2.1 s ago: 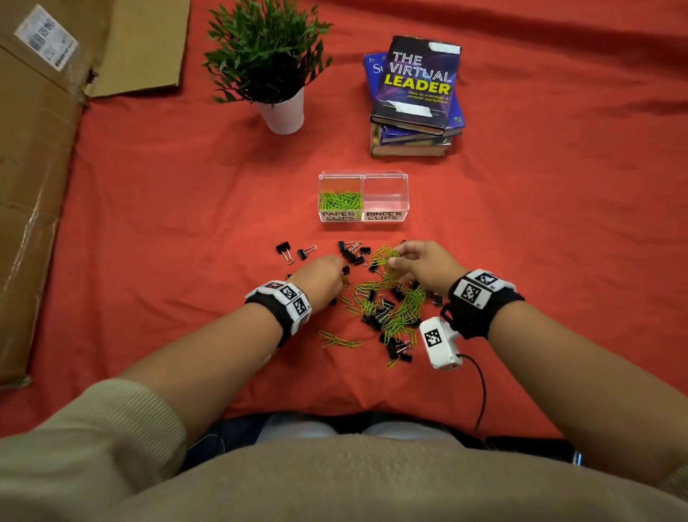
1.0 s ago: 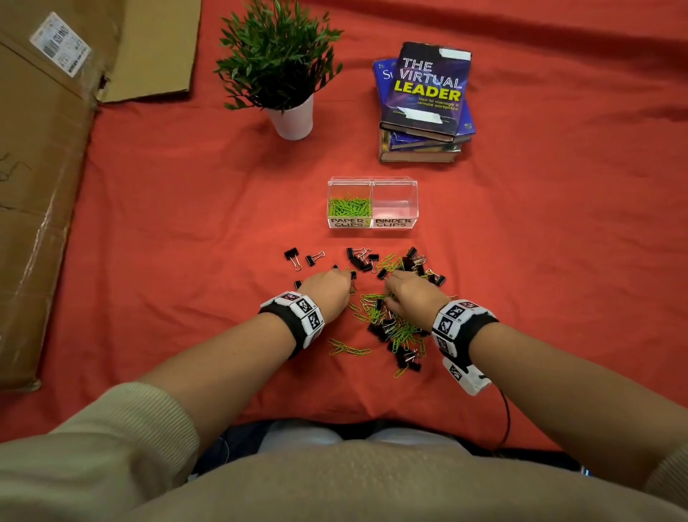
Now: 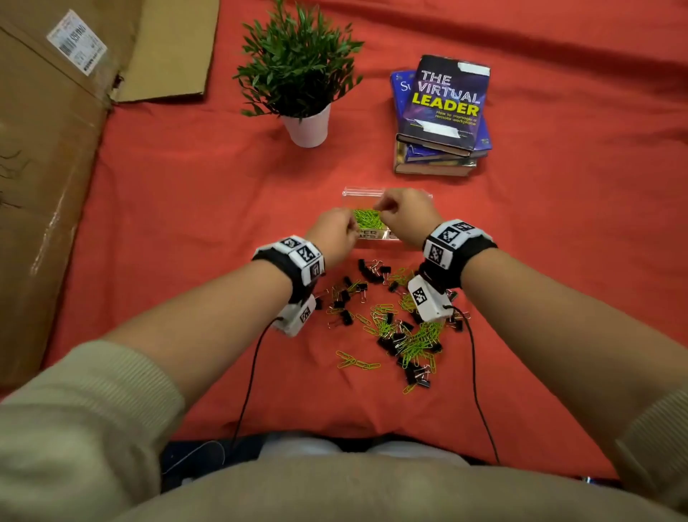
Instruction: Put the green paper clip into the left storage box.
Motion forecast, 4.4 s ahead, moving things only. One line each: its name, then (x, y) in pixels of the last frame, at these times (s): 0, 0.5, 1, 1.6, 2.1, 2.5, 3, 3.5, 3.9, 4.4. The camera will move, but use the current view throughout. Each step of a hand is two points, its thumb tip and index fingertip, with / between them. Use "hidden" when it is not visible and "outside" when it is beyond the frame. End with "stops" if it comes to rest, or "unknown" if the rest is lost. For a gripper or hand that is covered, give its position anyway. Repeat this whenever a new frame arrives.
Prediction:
small bunch of green paper clips: (357, 362) (357, 362) (359, 366) (371, 337) (387, 326) (401, 317) (418, 306) hidden hidden hidden
left hand: (353, 229)/(354, 229) (381, 243)/(384, 236) (348, 365)/(346, 352) (335, 325)/(346, 319) (349, 322)/(340, 315) (345, 313)/(354, 307) (346, 296)/(346, 301) (328, 283)/(333, 295) (334, 310)/(338, 308) (322, 280)/(324, 286)
right hand: (388, 214)/(377, 212) (400, 362)/(394, 340) (370, 359)/(370, 351) (376, 341)/(365, 338) (363, 325)/(367, 314) (371, 327)/(371, 315) (413, 299)/(424, 299) (379, 292)/(389, 303) (367, 317)/(384, 297) (377, 305)/(380, 314)

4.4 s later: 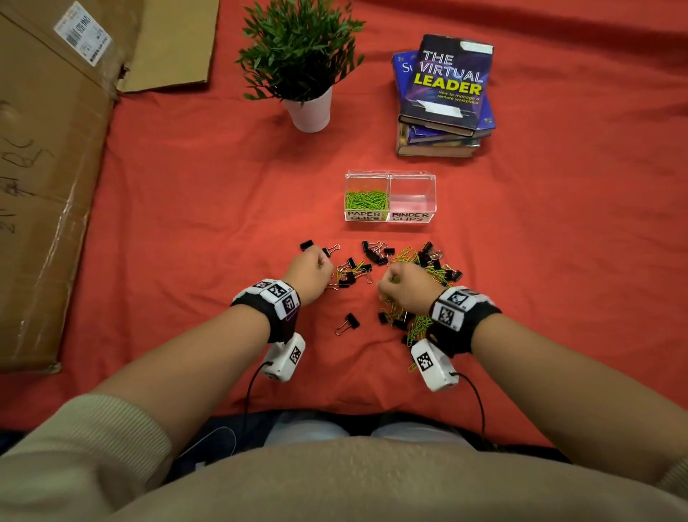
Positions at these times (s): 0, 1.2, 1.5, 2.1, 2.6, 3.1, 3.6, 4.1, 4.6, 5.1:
left hand: (327, 261)/(329, 267) (342, 270)/(333, 273) (344, 273)/(335, 278) (335, 257)/(338, 259) (359, 272)/(357, 272) (353, 255)/(351, 258) (356, 253)/(354, 258) (364, 274)/(361, 282) (377, 290)/(372, 283) (367, 258)/(361, 262)
right hand: (381, 285)/(385, 293) (368, 266)/(355, 263) (375, 272)/(373, 273) (373, 281)/(377, 277) (398, 266)/(388, 267) (379, 300)/(380, 290) (361, 259)/(372, 272) (397, 290)/(399, 283) (393, 299)/(397, 285) (381, 304)/(401, 297)

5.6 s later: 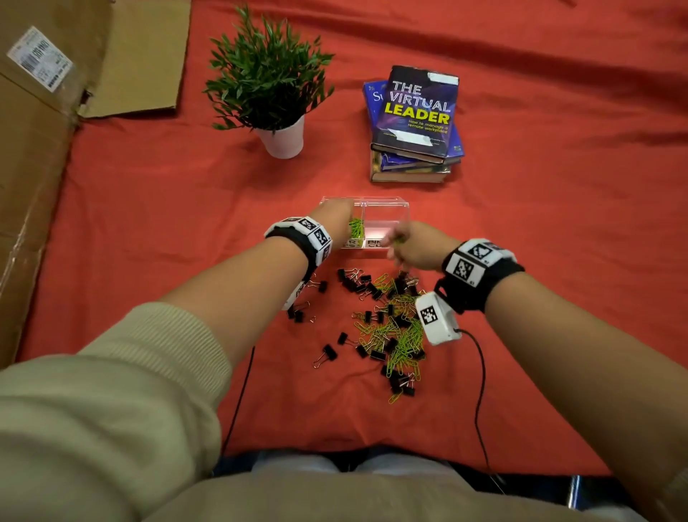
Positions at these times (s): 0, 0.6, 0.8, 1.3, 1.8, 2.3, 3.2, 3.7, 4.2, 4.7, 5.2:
bunch of green paper clips: hidden hidden hidden hidden hidden (421, 300) (429, 315) (410, 286) (387, 252) (331, 226) hidden
left hand: (343, 225)/(348, 219) (373, 323)/(374, 310) (361, 305)/(359, 294) (378, 323)/(385, 315) (384, 322)/(380, 310) (370, 312)/(372, 309) (364, 329)/(370, 320) (367, 331)/(362, 318) (351, 308)/(349, 305) (322, 263)/(321, 266) (343, 224)/(347, 216)
right hand: (398, 250)/(383, 248) (382, 238)/(370, 239) (408, 311)/(397, 312) (420, 341)/(395, 330) (417, 335)/(406, 332) (427, 303)/(429, 307) (430, 314)/(426, 321) (419, 339)/(417, 327) (391, 262)/(393, 262) (343, 226)/(337, 222) (415, 274)/(404, 275)

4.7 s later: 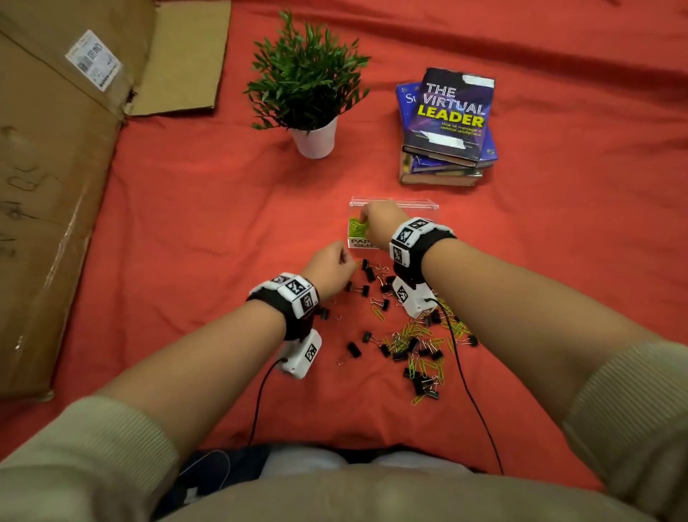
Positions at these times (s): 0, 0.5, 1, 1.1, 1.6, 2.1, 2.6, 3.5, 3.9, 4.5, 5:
bunch of green paper clips: hidden hidden hidden hidden hidden hidden (447, 278) hidden hidden hidden (414, 286)
left hand: (350, 262)/(350, 265) (373, 224)/(377, 216) (401, 293)/(403, 283) (395, 291)/(394, 284) (415, 283)/(406, 273) (412, 290)/(406, 285) (412, 286)/(408, 278) (396, 290)/(396, 288) (405, 295)/(397, 283) (373, 264)/(393, 272) (390, 308)/(381, 306)
right hand: (373, 226)/(366, 222) (443, 277)/(432, 277) (444, 290)/(437, 282) (452, 289)/(448, 281) (441, 289)/(425, 284) (447, 295)/(440, 290) (453, 280)/(443, 281) (427, 298)/(441, 307) (449, 270)/(445, 276) (428, 284)/(438, 294) (417, 279)/(416, 277)

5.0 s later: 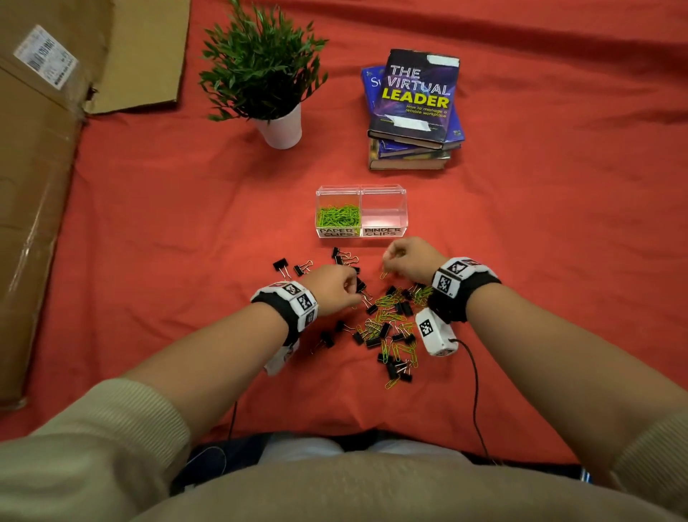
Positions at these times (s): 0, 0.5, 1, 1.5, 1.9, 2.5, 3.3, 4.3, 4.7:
bunch of green paper clips: (384, 272) (421, 272) (461, 271) (452, 269) (446, 267) (436, 265) hidden (335, 210) hidden
black binder clip: hidden (443, 264) (437, 269) (440, 245) stops
left hand: (360, 295)/(351, 295) (343, 293)/(349, 286) (360, 266)/(361, 268) (396, 284)/(394, 281) (373, 274)/(371, 274) (384, 293)/(383, 292) (366, 275)/(384, 281) (334, 270)/(332, 277) (325, 212)/(326, 213)
right hand: (387, 265)/(384, 264) (392, 278)/(390, 281) (451, 260)/(439, 262) (436, 290)/(432, 282) (427, 294)/(431, 296) (441, 273)/(431, 262) (431, 287)/(434, 283) (341, 204)/(335, 207) (391, 220)/(384, 222)

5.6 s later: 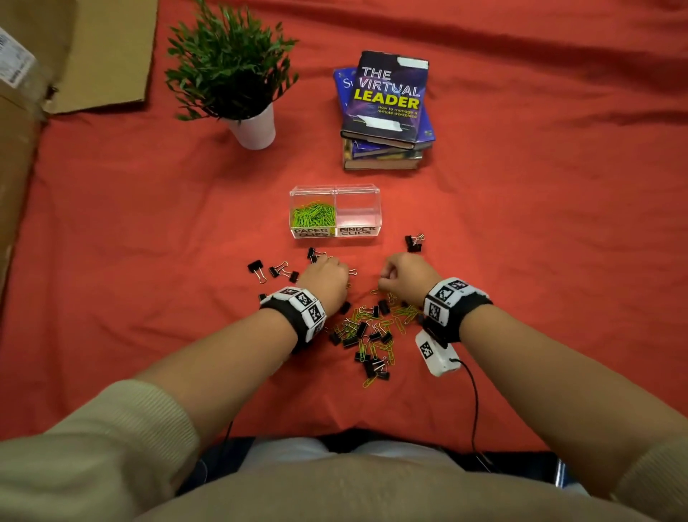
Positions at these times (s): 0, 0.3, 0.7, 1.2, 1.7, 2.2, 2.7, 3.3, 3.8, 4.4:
small bunch of green paper clips: hidden hidden hidden hidden hidden (407, 315) (407, 315) (410, 307) (390, 289) (323, 202)
left hand: (343, 283)/(341, 273) (350, 279)/(354, 276) (379, 288)/(377, 283) (371, 279)/(370, 281) (390, 293)/(386, 294) (386, 284)/(389, 273) (375, 280)/(379, 274) (401, 310)/(396, 300) (386, 290)/(386, 287) (310, 204)/(321, 197)
right hand: (381, 282)/(387, 281) (397, 274)/(406, 277) (388, 293)/(400, 292) (416, 263)/(415, 260) (418, 300)/(424, 293) (437, 306)/(431, 297) (428, 306)/(415, 299) (426, 309)/(429, 303) (431, 280)/(419, 287) (394, 319)/(399, 325)

